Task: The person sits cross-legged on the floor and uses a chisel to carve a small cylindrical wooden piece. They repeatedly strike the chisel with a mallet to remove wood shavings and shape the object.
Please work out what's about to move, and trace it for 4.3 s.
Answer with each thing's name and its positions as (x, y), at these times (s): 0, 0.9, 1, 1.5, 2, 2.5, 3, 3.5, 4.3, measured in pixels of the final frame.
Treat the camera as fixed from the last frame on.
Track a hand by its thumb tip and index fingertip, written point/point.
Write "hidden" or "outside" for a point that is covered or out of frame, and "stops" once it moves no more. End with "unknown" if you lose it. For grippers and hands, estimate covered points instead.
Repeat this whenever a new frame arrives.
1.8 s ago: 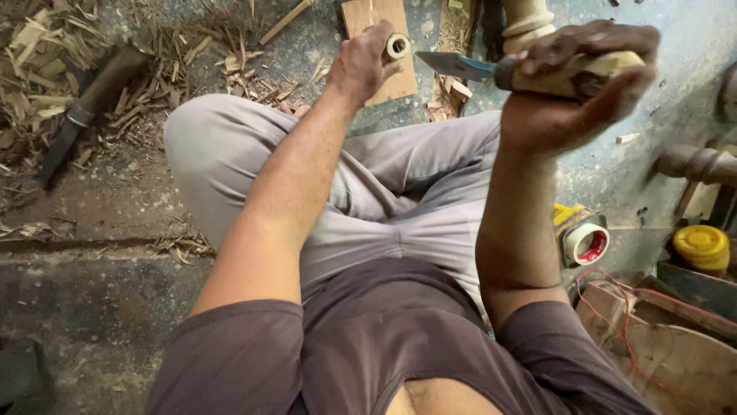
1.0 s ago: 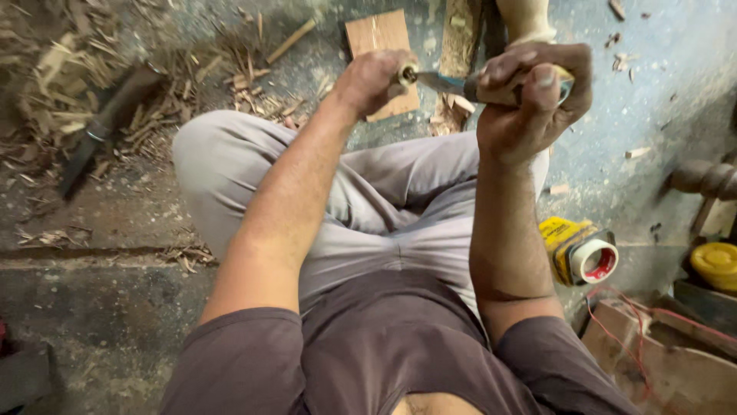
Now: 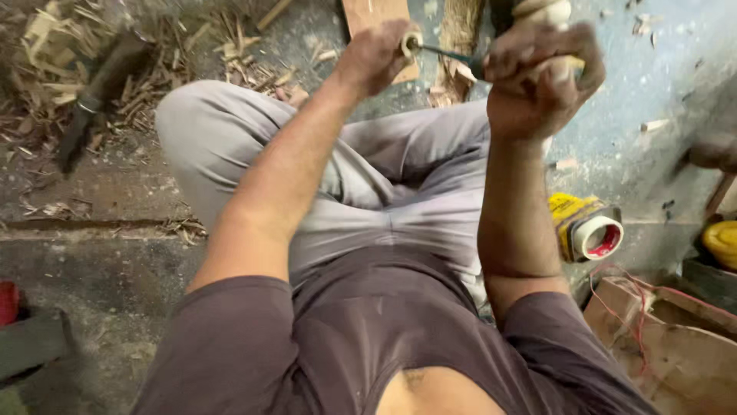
chisel with blue neck and wooden handle: (484, 67) (573, 24) (567, 41) (536, 68) (491, 59) (480, 33) (468, 27) (467, 40) (488, 43)
small cylindrical wooden piece: (409, 45) (422, 45) (436, 47) (411, 35) (415, 39) (413, 34) (414, 36) (416, 36) (418, 44)
left hand: (412, 55)/(415, 30) (415, 26)/outside outside (416, 51)/(421, 16) (416, 54)/(418, 22) (416, 50)/(418, 30) (414, 54)/(418, 19) (421, 51)/(422, 16) (431, 42)/(432, 16)
right hand: (565, 56)/(559, 27) outside/(704, 15) outside/(730, 44) (660, 77)/(636, 63) (573, 57)/(564, 48) (541, 3)/outside (532, 9)/outside (523, 40)/(519, 22) (573, 13)/outside

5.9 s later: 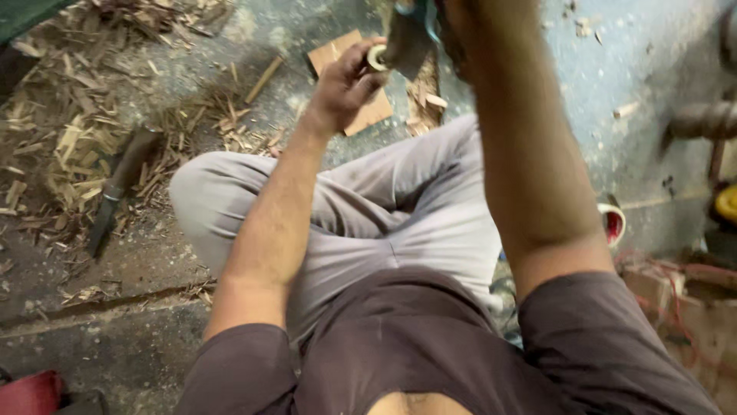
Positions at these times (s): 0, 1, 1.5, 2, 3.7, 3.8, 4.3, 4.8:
chisel with blue neck and wooden handle: (417, 21) (440, 46) (456, 65) (490, 82) (474, 56) (495, 36) (465, 77) (420, 83)
small cylindrical wooden piece: (378, 59) (365, 81) (352, 78) (364, 72) (388, 68) (398, 54) (377, 76) (373, 83)
left hand: (385, 78)/(384, 44) (343, 44)/(368, 43) (317, 35)/(347, 42) (353, 45)/(365, 41) (398, 66)/(401, 31) (402, 59)/(399, 32) (380, 87)/(378, 68) (375, 94)/(375, 70)

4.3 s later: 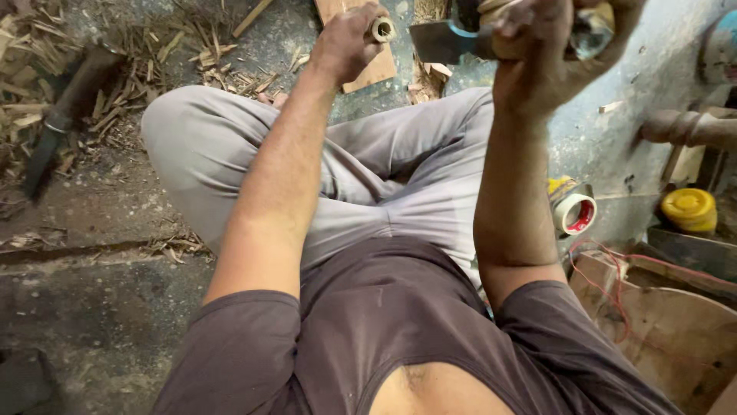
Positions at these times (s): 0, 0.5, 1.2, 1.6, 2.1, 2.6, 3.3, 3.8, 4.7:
chisel with blue neck and wooden handle: (489, 43) (441, 42) (431, 38) outside outside outside (449, 2) outside outside
small cylindrical wooden piece: (381, 30) (377, 37) (380, 43) hidden hidden hidden hidden hidden outside
left hand: (383, 43)/(385, 21) (376, 50)/(381, 23) (378, 68)/(388, 14) (286, 49)/(313, 13) unknown
right hand: (555, 5)/outside outside outside (367, 111)/(415, 68) (406, 314)/(433, 307) (374, 310)/(385, 299) (576, 156)/(564, 133) unknown

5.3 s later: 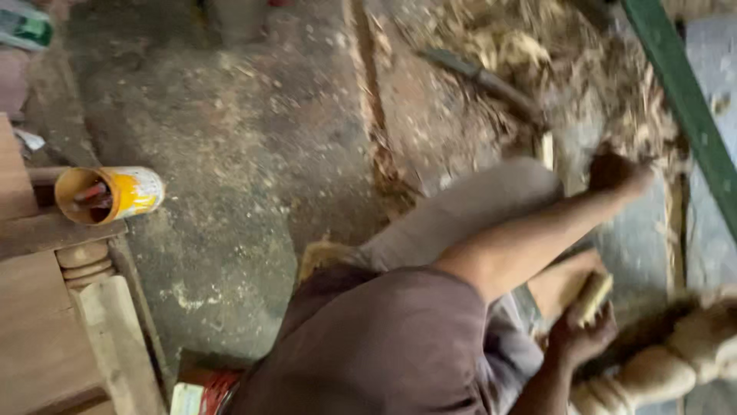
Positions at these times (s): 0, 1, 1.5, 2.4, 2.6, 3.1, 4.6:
chisel with blue neck and wooden handle: hidden hidden hidden (541, 188) (541, 188) (541, 188) (637, 234)
wooden bat-shaped mallet: hidden hidden hidden (585, 227) (542, 227) outside outside
left hand: (670, 155)/(668, 118) (249, 107)/(234, 103) (254, 112)/(236, 105) (372, 87)/(372, 67) (539, 165)/(557, 148) (550, 223)/(580, 216) (680, 250)/(653, 239)
right hand: (580, 293)/(611, 292) outside unknown

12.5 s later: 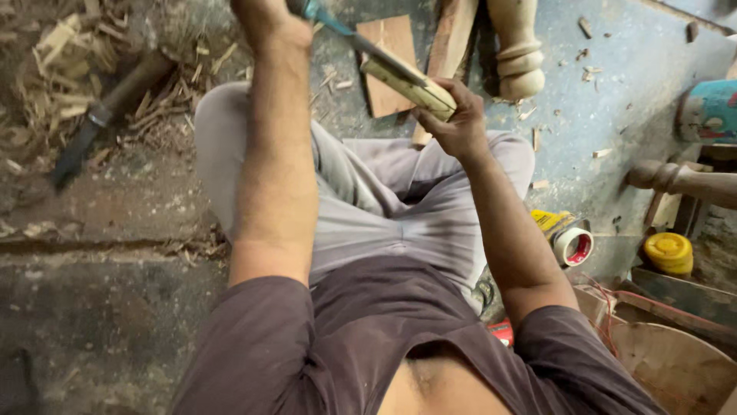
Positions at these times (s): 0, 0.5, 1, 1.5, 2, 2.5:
chisel with blue neck and wooden handle: hidden hidden hidden (348, 248) (329, 283) (336, 265)
small cylindrical wooden piece: (412, 85) (412, 108) (368, 159) (413, 281) (413, 281) (408, 263)
right hand: (414, 112)/(423, 85) (408, 130)/(413, 113) (363, 192)/(366, 187) (433, 302)/(436, 300) (438, 304)/(432, 296) (426, 286)/(413, 273)

